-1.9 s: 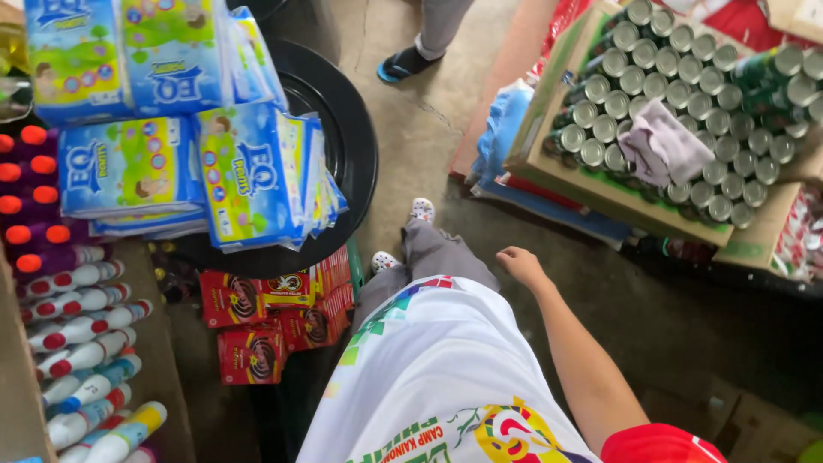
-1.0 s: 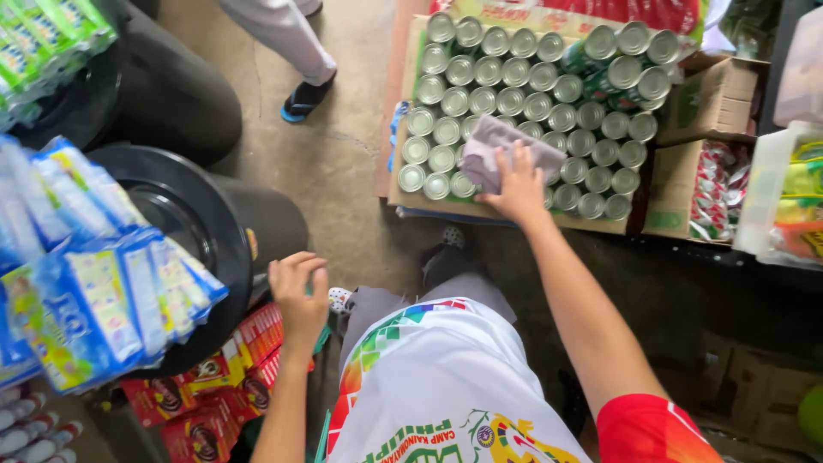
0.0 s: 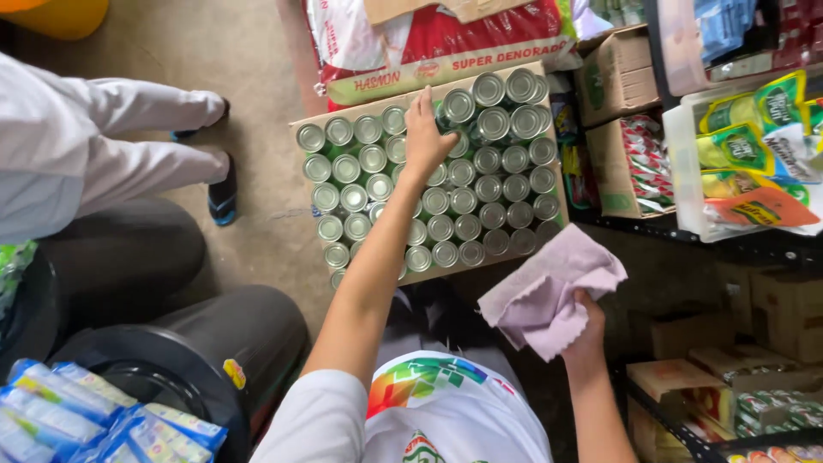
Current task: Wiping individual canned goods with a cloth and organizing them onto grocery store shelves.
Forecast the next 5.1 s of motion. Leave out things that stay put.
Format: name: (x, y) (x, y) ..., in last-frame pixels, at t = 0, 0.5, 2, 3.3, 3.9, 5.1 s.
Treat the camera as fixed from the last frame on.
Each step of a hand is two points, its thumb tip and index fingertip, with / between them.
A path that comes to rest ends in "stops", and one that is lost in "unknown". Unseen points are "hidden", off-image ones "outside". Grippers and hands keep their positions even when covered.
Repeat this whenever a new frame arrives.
lilac cleaning cloth: (550, 291) (559, 239) (392, 280) (351, 352) (351, 376) (321, 418)
green labeled tin can: (454, 111) (440, 187) (333, 387) (302, 367) (302, 400) hidden
left hand: (456, 133)/(428, 87) (453, 205)/(429, 166) (384, 361)/(347, 338) (288, 337)/(342, 310) (288, 366)/(332, 343) (316, 364)/(332, 333)
right hand: (581, 289)/(569, 269) (557, 256)/(565, 227) (383, 308)/(371, 278) (337, 383)/(337, 328) (340, 402)/(329, 362) (306, 442)/(285, 432)

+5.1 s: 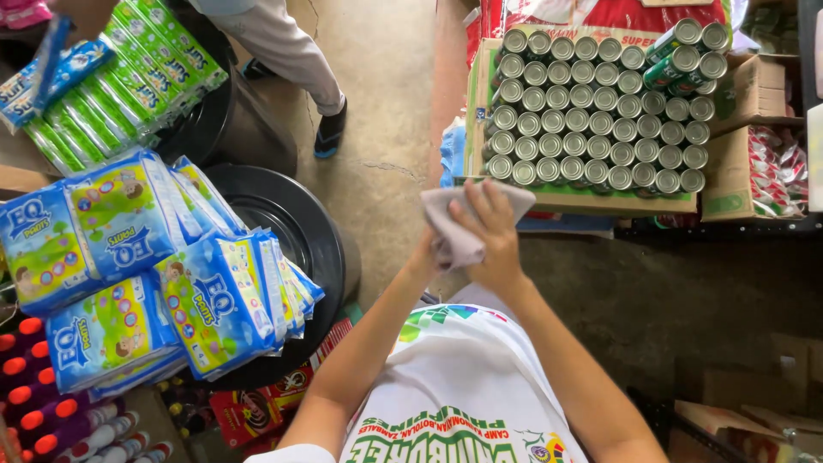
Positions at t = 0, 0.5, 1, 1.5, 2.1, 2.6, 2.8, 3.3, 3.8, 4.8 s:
lilac cleaning cloth: (469, 219) (495, 213) (497, 224) (498, 238) (526, 215) (525, 197) (494, 209) (540, 182) (558, 168) (531, 210)
green labeled tin can: hidden (466, 194) (476, 185) (484, 184) (503, 191) (502, 192) (482, 179) (470, 180) (435, 178) (260, 353)
left hand: (439, 213)/(456, 195) (448, 173)/(480, 170) (454, 171)/(491, 172) (461, 166)/(501, 168) (499, 214)/(507, 168) (506, 192)/(504, 170) (468, 169)/(501, 170) (436, 168)/(469, 154) (411, 181)/(434, 155) (238, 352)/(227, 332)
right hand: (456, 229)/(454, 202) (479, 228)/(502, 190) (491, 248)/(500, 196) (504, 247)/(504, 222) (534, 232)/(527, 198) (515, 210)/(521, 188) (489, 222)/(524, 185) (545, 196)/(553, 158) (492, 154)/(490, 143) (282, 367)/(272, 337)

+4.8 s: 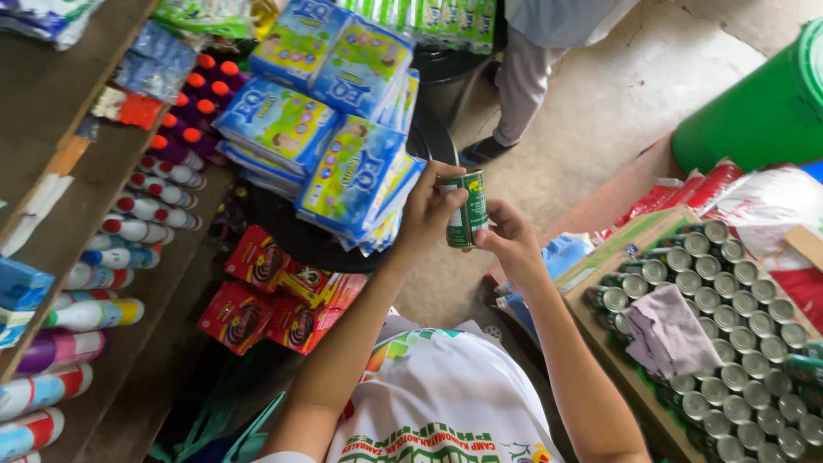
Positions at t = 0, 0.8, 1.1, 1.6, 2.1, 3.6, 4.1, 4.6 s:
green labeled tin can: (465, 208) (339, 215) (287, 183) (117, 6) outside hidden hidden hidden
left hand: (463, 192)/(462, 174) (292, 178)/(321, 181) (235, 151)/(250, 138) outside outside outside outside outside
right hand: (477, 232)/(471, 208) (342, 240)/(340, 212) (298, 207)/(284, 178) (145, 31)/(122, 5) outside unknown

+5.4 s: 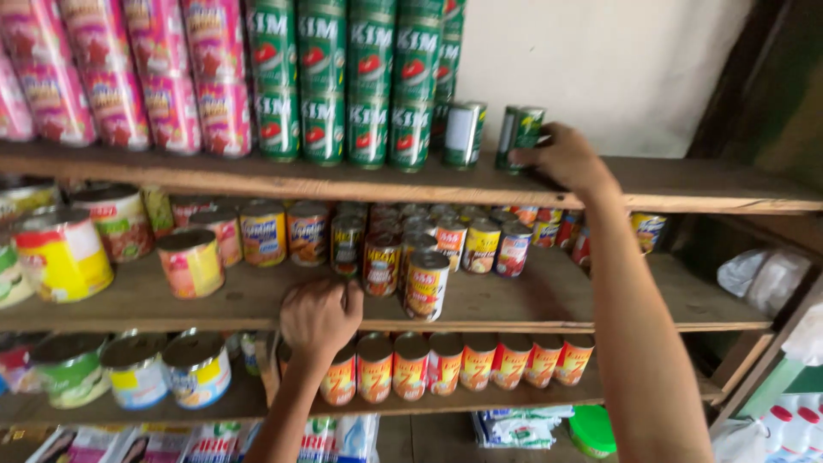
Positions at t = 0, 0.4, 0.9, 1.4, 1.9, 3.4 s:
green labeled tin can: (519, 138) (535, 78) (485, 61) (485, 61) (483, 63) hidden
right hand: (517, 155)/(533, 139) (515, 107)/(537, 89) (482, 85)/(476, 75) (488, 85)/(486, 69) (457, 119)/(486, 103) (450, 139)/(462, 135)

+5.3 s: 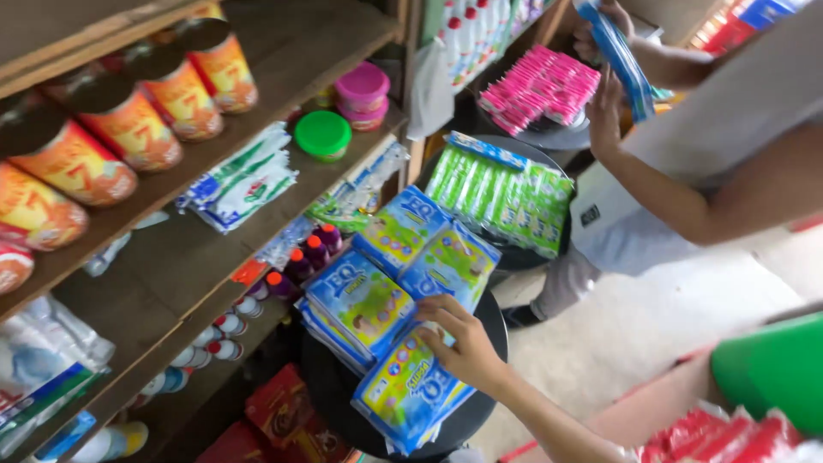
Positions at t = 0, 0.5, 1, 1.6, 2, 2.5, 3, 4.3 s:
right hand: (421, 339)/(416, 322) (514, 392)/(514, 382) outside outside outside/(696, 458) outside outside outside

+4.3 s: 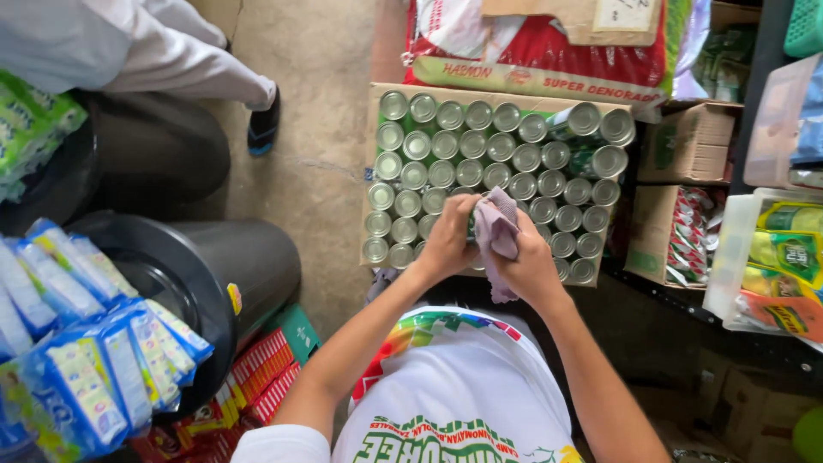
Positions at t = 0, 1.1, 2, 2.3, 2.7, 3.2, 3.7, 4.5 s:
lilac cleaning cloth: (496, 234) (492, 249) (483, 290) (457, 336) (476, 300) (425, 353) (422, 351) (453, 285)
green labeled tin can: (473, 225) (460, 239) (471, 249) (475, 201) (461, 218) (453, 184) (447, 190) (440, 187)
left hand: (485, 242)/(479, 196) (474, 260)/(465, 212) (460, 204)/(488, 196) (452, 202)/(483, 203) (453, 191)/(485, 199) (431, 175)/(465, 176) (426, 184)/(469, 197) (422, 169)/(453, 171)
right hand: (486, 246)/(495, 207) (500, 222)/(519, 186) (486, 241)/(500, 199) (457, 273)/(462, 249) (478, 261)/(489, 215) (436, 267)/(448, 241) (444, 273)/(432, 250) (476, 244)/(473, 208)

